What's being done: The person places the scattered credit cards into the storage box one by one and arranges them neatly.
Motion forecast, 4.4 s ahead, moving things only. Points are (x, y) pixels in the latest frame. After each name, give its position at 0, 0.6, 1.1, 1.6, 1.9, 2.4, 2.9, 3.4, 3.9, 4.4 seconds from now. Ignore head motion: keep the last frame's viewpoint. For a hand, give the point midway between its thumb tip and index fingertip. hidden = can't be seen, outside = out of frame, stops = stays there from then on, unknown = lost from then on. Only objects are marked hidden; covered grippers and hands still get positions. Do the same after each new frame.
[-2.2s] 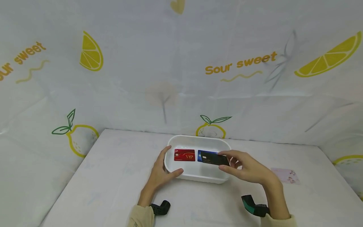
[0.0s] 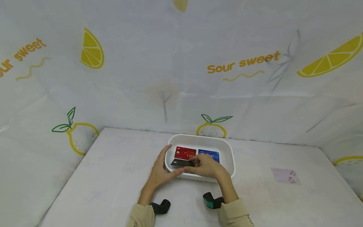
right hand: (190, 167) (190, 167) (192, 169) (194, 170) (195, 170) (195, 168) (203, 161) (214, 160) (233, 159) (257, 165)

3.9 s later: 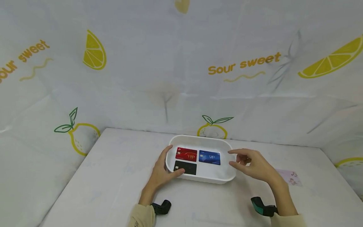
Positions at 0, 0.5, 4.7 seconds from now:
right hand: (234, 160) (258, 166) (296, 178)

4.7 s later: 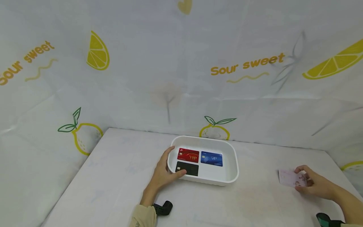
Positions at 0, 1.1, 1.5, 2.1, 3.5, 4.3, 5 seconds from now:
pink floral credit card: (293, 178) (293, 179) (289, 177) (281, 174) (230, 165) (214, 168) (213, 171)
right hand: (300, 181) (301, 181) (299, 179) (290, 177) (237, 167) (220, 171) (220, 174)

